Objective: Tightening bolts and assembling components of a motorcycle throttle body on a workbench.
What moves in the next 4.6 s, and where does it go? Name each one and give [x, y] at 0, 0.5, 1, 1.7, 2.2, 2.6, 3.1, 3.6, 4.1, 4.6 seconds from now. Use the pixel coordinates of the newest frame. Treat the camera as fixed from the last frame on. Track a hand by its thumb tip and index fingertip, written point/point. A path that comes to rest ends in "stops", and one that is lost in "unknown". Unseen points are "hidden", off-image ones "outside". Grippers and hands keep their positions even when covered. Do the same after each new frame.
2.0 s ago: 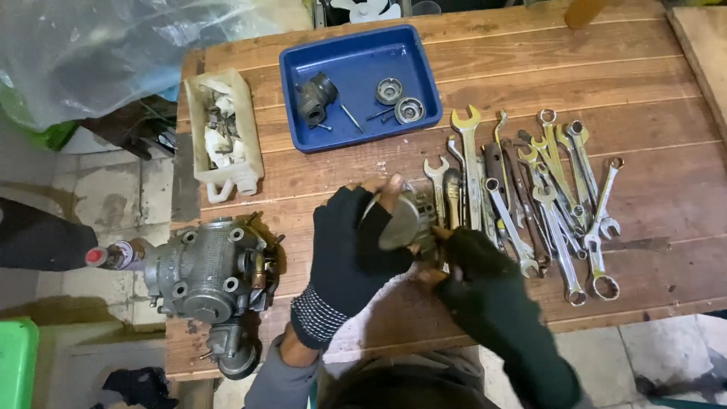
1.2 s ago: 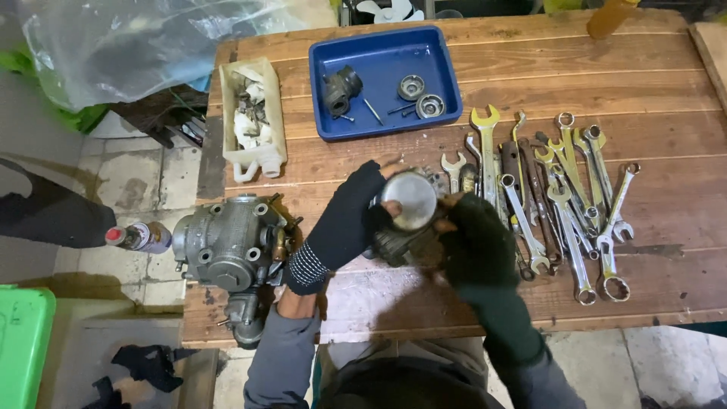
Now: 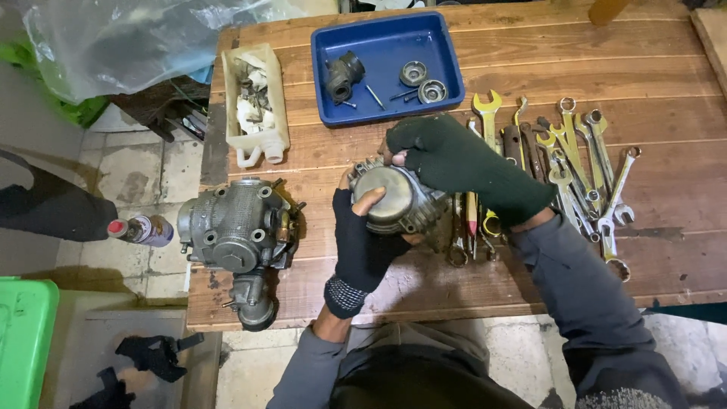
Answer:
finned metal cylinder block with round piston: [395, 197] [394, 199] [395, 207] [390, 207] [371, 209] [365, 213] [366, 210] [371, 213] [377, 218] [394, 227]
left hand: [424, 244]/[366, 177] [424, 241]/[366, 179] [416, 253]/[361, 187] [405, 263]/[344, 186] [401, 256]/[322, 187] [360, 235]/[330, 196] [351, 231]/[335, 200] [344, 237]/[333, 207] [369, 264]/[336, 205] [386, 264]/[346, 203]
right hand: [385, 158]/[377, 151] [440, 127]/[413, 109] [471, 137]/[464, 137] [489, 165]/[483, 157] [375, 214]/[377, 196] [341, 254]/[352, 217] [336, 246]/[345, 213] [337, 242]/[349, 200] [355, 260]/[353, 223] [375, 269]/[341, 222]

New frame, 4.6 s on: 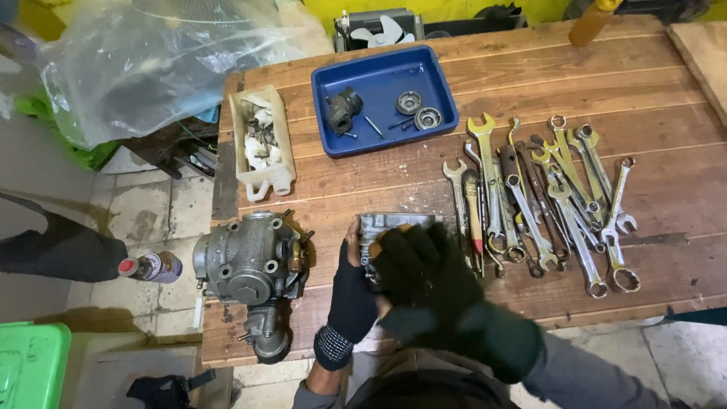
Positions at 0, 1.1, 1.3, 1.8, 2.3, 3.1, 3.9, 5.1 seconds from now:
left hand: [394, 284]/[351, 227] [377, 281]/[380, 234] [374, 269]/[379, 235] [387, 263]/[374, 225] [394, 310]/[394, 229] [397, 309]/[393, 234] [399, 308]/[388, 235] [409, 295]/[387, 235]
right hand: [383, 288]/[348, 245] [372, 274]/[381, 255] [373, 275]/[382, 255] [368, 291]/[394, 243] [365, 285]/[399, 237] [370, 283]/[399, 231] [377, 283]/[402, 228] [378, 278]/[393, 224]

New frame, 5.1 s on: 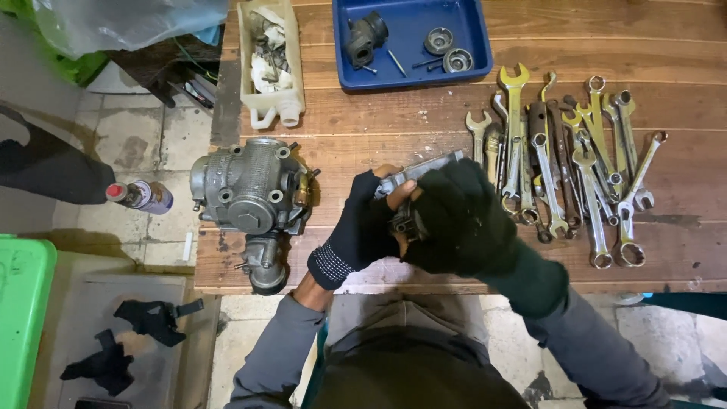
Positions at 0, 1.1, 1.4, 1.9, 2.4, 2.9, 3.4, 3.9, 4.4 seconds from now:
finned metal cylinder block with round piston: [423, 195] [422, 202] [423, 202] [424, 201] [432, 207] [432, 197] [430, 188] [437, 191] [440, 195]
left hand: [424, 246]/[411, 180] [420, 259]/[415, 191] [420, 257]/[414, 188] [424, 243]/[417, 186] [419, 252]/[421, 183] [431, 241]/[414, 172] [428, 239]/[403, 163] [433, 242]/[411, 166] [427, 244]/[413, 174]
right hand: [399, 223]/[427, 165] [398, 237]/[412, 196] [396, 232]/[405, 191] [396, 231]/[400, 180] [448, 248]/[456, 183] [476, 214]/[468, 178] [478, 206]/[468, 173] [505, 207]/[505, 164] [497, 215]/[502, 174]

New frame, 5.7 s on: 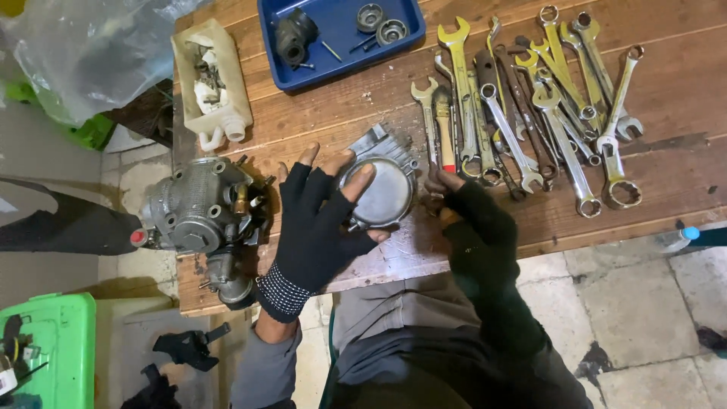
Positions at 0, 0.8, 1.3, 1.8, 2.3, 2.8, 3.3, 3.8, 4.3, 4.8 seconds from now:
small flat metal strip tool: hidden hidden hidden hidden hidden hidden [432, 209] [429, 212] [436, 208] [480, 186]
left hand: [388, 232]/[368, 170] [396, 224]/[399, 168] [391, 225]/[397, 172] [394, 226]/[397, 172] [392, 224]/[393, 173] [392, 220]/[386, 169] [397, 219]/[390, 171] [396, 219]/[389, 172] [388, 222]/[387, 172] [370, 234]/[303, 174]
right hand: [450, 215]/[439, 177] [408, 274]/[414, 244] [471, 273]/[451, 254] [535, 167]/[545, 165] [525, 164]/[537, 172] [527, 161]/[545, 170] [448, 221]/[428, 213] [442, 222]/[433, 221] [447, 217]/[430, 215] [538, 173]/[552, 153]

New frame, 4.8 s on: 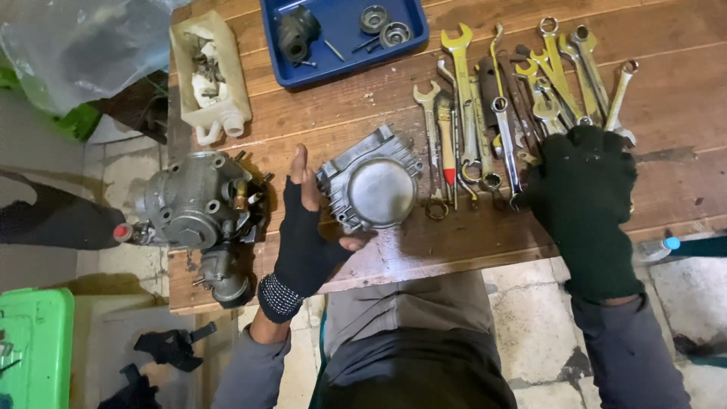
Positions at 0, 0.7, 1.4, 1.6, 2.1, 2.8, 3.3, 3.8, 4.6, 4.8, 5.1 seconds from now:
finned metal cylinder block with round piston: [370, 182] [356, 187] [354, 189] [352, 186] [352, 187] [377, 182] [372, 184] [376, 180] stops
small flat metal strip tool: [479, 188] [537, 161] stops
left hand: [373, 231]/[310, 168] [347, 210]/[306, 155] [353, 217]/[328, 160] [354, 216]/[324, 158] [356, 214]/[330, 167] [406, 244]/[358, 166] [386, 229]/[362, 151] [367, 225]/[341, 158] [393, 205]/[378, 164] [392, 207]/[375, 168] [392, 207]/[374, 170]
right hand: [535, 177]/[549, 158] [315, 238]/[326, 185] [309, 239]/[326, 199] [313, 244]/[325, 196] [348, 218]/[352, 186] [433, 170]/[420, 140] [418, 202]/[407, 176] [427, 212]/[412, 195] [432, 218]/[420, 198] [432, 216]/[418, 200] [430, 216]/[413, 202]

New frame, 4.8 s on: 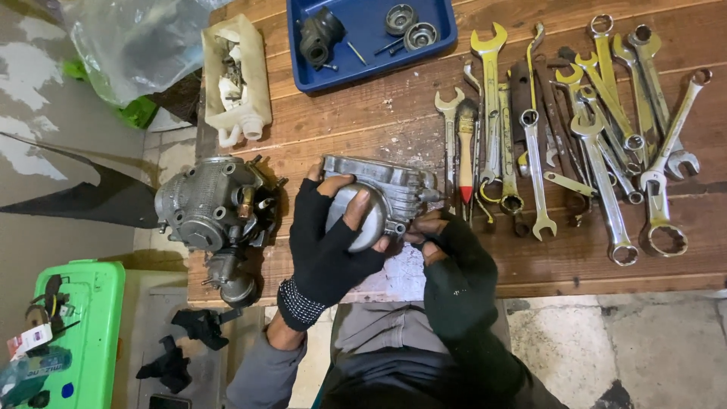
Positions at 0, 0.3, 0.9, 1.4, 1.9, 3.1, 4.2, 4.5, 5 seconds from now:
finned metal cylinder block with round piston: [375, 203] [374, 202] [372, 204] [371, 203] [356, 209] [328, 169] [370, 189] stops
left hand: [385, 235]/[366, 195] [387, 235]/[366, 196] [385, 238]/[356, 194] [385, 249]/[354, 193] [276, 235]/[256, 177] [374, 197]/[311, 131] [412, 214]/[361, 152] [413, 215]/[370, 157] [408, 211]/[372, 155]
right hand: [430, 247]/[419, 227] [428, 247]/[414, 228] [427, 248]/[412, 233] [425, 248]/[410, 234] [394, 254]/[400, 217] [310, 135]/[348, 137] [351, 121]/[362, 144] [365, 121]/[374, 138] [380, 128]/[383, 134]

